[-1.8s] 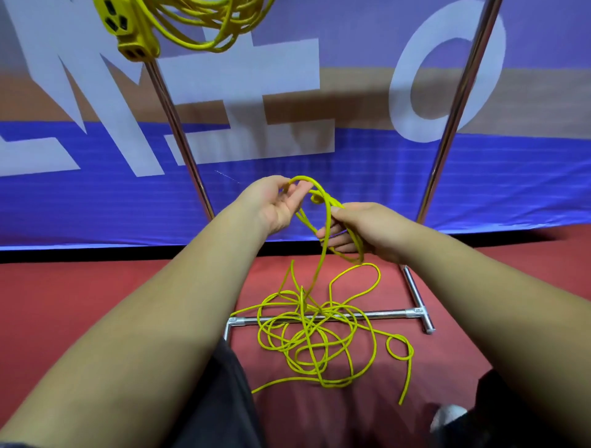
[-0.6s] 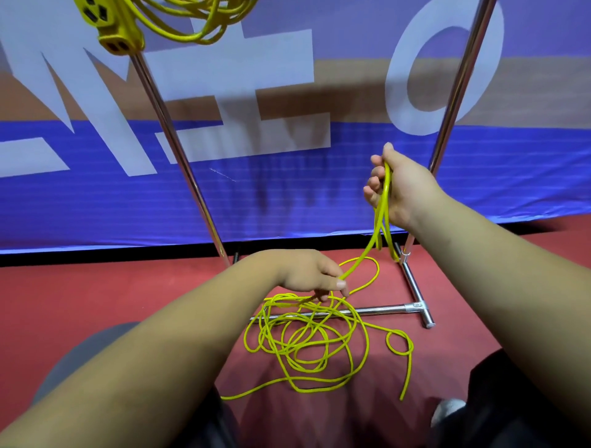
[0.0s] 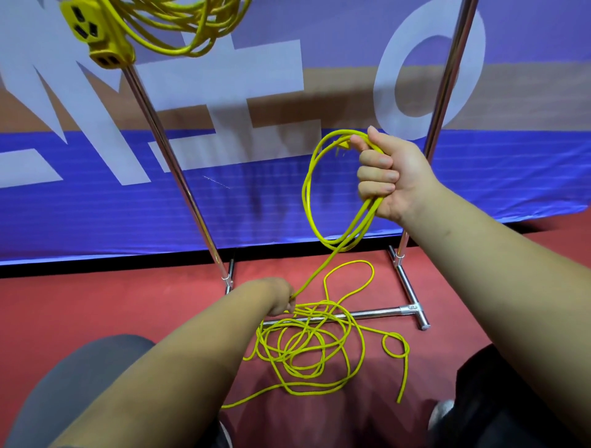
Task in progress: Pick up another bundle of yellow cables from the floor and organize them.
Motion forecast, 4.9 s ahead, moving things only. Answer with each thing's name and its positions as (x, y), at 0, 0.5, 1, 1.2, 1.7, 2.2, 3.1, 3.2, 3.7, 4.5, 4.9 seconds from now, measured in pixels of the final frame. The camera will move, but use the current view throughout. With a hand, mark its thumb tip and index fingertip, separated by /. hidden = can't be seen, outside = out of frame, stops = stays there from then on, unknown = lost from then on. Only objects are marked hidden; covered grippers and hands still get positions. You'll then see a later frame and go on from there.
long yellow power cable: (351, 236) (368, 220) (332, 258) (328, 257) (343, 243) (341, 241) (365, 267) (361, 270) (352, 253) (345, 263) (344, 278)
left hand: (283, 307)/(289, 307) (289, 194)/(298, 207) (267, 190)/(277, 190) (268, 196)/(275, 195) (323, 306)/(324, 297) (335, 281)/(320, 290) (359, 299)/(338, 301) (348, 310)/(330, 306) (310, 274)/(315, 278) (291, 223)/(277, 198) (300, 221)/(295, 192)
right hand: (366, 132)/(352, 142) (355, 156)/(349, 177) (316, 203)/(313, 216) (308, 200)/(302, 207) (355, 169)/(352, 177) (373, 161)/(362, 166) (354, 201)/(354, 204) (353, 196)/(354, 197) (362, 173)/(354, 179) (338, 195)/(331, 201) (328, 196)/(324, 212)

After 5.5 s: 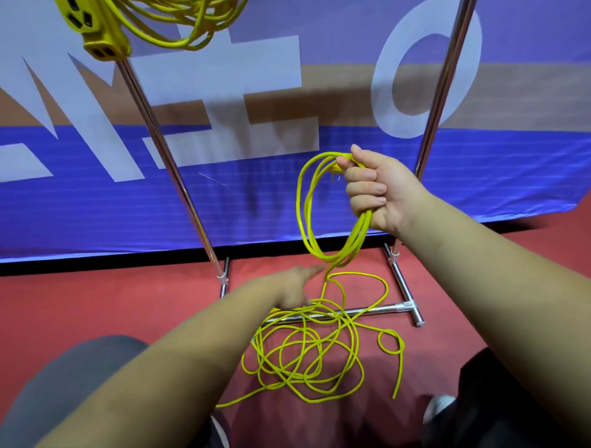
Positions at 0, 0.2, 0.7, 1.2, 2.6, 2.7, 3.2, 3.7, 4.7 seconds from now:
long yellow power cable: (340, 255) (340, 249) (351, 247) (348, 257) (344, 252) (343, 253) (333, 280) (328, 268) (358, 264)
left hand: (307, 299)/(322, 266) (327, 307)/(328, 302) (286, 221)/(288, 223) (266, 189)/(279, 195) (335, 225)/(331, 233) (341, 227)/(334, 237) (308, 224)/(300, 169) (294, 194)/(300, 194) (325, 338)/(327, 310)
right hand: (349, 149)/(339, 163) (354, 141)/(343, 155) (370, 153)/(365, 164) (344, 183)/(350, 196) (346, 184)/(332, 196) (345, 181)/(333, 195) (310, 185)/(314, 206) (317, 196)/(314, 212) (360, 168)/(360, 182)

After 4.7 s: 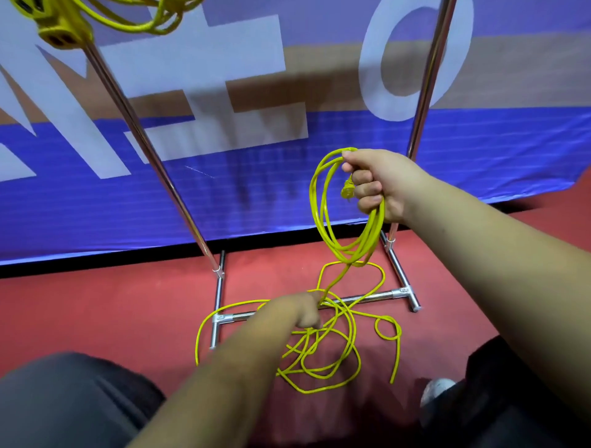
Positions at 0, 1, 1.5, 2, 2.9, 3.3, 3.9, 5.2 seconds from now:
long yellow power cable: (349, 253) (331, 233) (311, 248) (341, 244) (349, 244) stops
left hand: (320, 328)/(322, 299) (277, 149)/(280, 153) (250, 153)/(263, 154) (336, 271)/(316, 265) (337, 260)/(324, 244) (282, 275)/(285, 282) (346, 267)/(342, 255) (248, 303)/(249, 303)
right hand: (346, 154)/(347, 168) (329, 169)/(338, 180) (299, 155)/(295, 186) (347, 164)/(339, 182) (340, 159)/(338, 171) (347, 151)/(341, 169) (335, 160)/(340, 173) (361, 141)/(355, 154)

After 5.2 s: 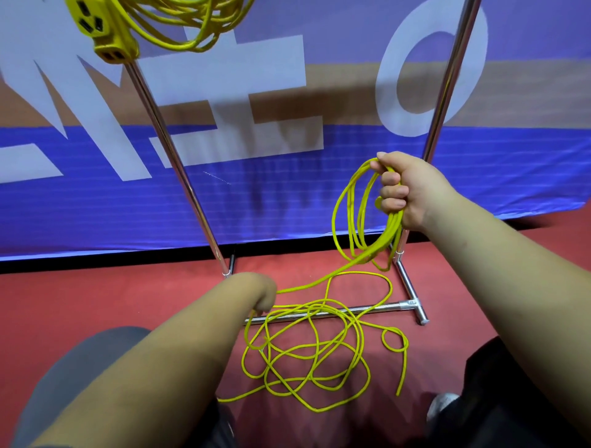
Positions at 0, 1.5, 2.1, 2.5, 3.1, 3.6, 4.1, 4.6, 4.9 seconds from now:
long yellow power cable: (366, 253) (347, 264) (350, 240) (357, 233) (347, 251) (335, 264) (337, 265) (344, 253) (347, 248)
left hand: (260, 307)/(261, 308) (293, 281)/(288, 285) (332, 321)/(329, 323) (306, 226)/(306, 238) (299, 219)/(302, 226) (288, 210)/(296, 214) (286, 204)/(290, 213) (327, 276)/(321, 277) (347, 292)/(349, 288)
right hand: (379, 155)/(372, 167) (343, 178)/(344, 188) (364, 145)/(356, 151) (365, 143)/(357, 160) (334, 193)/(355, 210) (320, 221)/(321, 222) (315, 208)/(315, 215) (348, 180)/(343, 196) (358, 172)/(350, 187)

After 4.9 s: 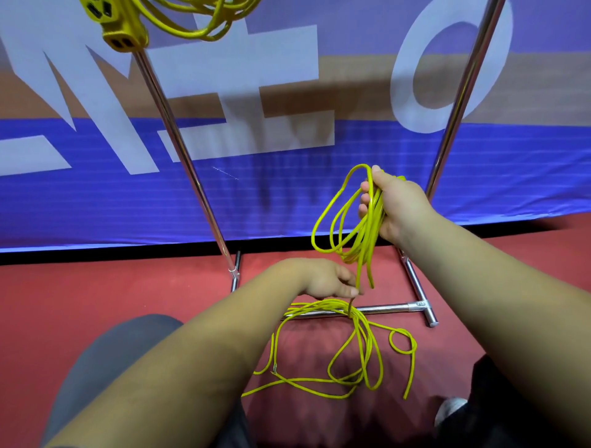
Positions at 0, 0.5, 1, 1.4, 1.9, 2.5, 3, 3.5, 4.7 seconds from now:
long yellow power cable: (358, 248) (372, 250) (357, 269) (354, 273) (356, 273) (360, 269) (363, 269) (364, 267) (389, 241)
left hand: (357, 293)/(359, 289) (358, 275)/(352, 290) (320, 233)/(302, 222) (306, 223)/(305, 205) (306, 204)/(312, 199) (324, 233)/(313, 237) (323, 224)/(310, 237) (318, 213)/(318, 232) (319, 203)/(319, 217)
right hand: (372, 169)/(363, 184) (377, 168)/(372, 179) (347, 188)/(346, 195) (335, 184)/(343, 206) (341, 176)/(351, 204) (351, 166)/(359, 193) (347, 177)/(358, 196) (353, 175)/(363, 192) (383, 157)/(408, 174)

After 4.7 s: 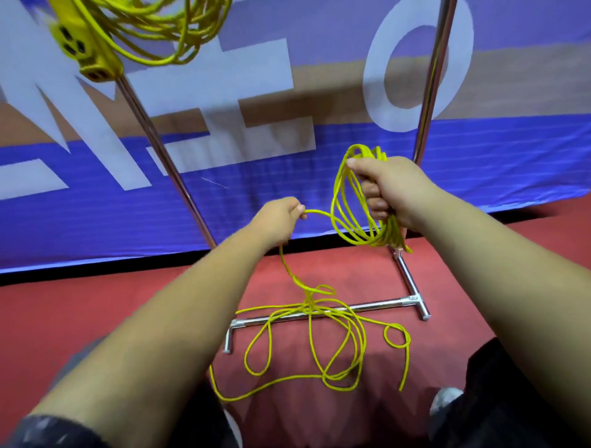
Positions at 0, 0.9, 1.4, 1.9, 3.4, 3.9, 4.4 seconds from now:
long yellow power cable: (364, 238) (349, 232) (347, 245) (352, 246) (331, 277) (330, 255) (340, 242)
left hand: (299, 207)/(300, 220) (258, 193)/(252, 202) (252, 195)/(254, 205) (264, 206)/(271, 222) (262, 196)/(252, 203) (307, 294)/(310, 278) (327, 285)/(321, 286)
right hand: (349, 161)/(372, 175) (349, 153)/(358, 168) (344, 171)/(354, 181) (330, 192)/(348, 198) (307, 198)/(313, 220) (327, 174)/(332, 187) (362, 164)/(363, 173)

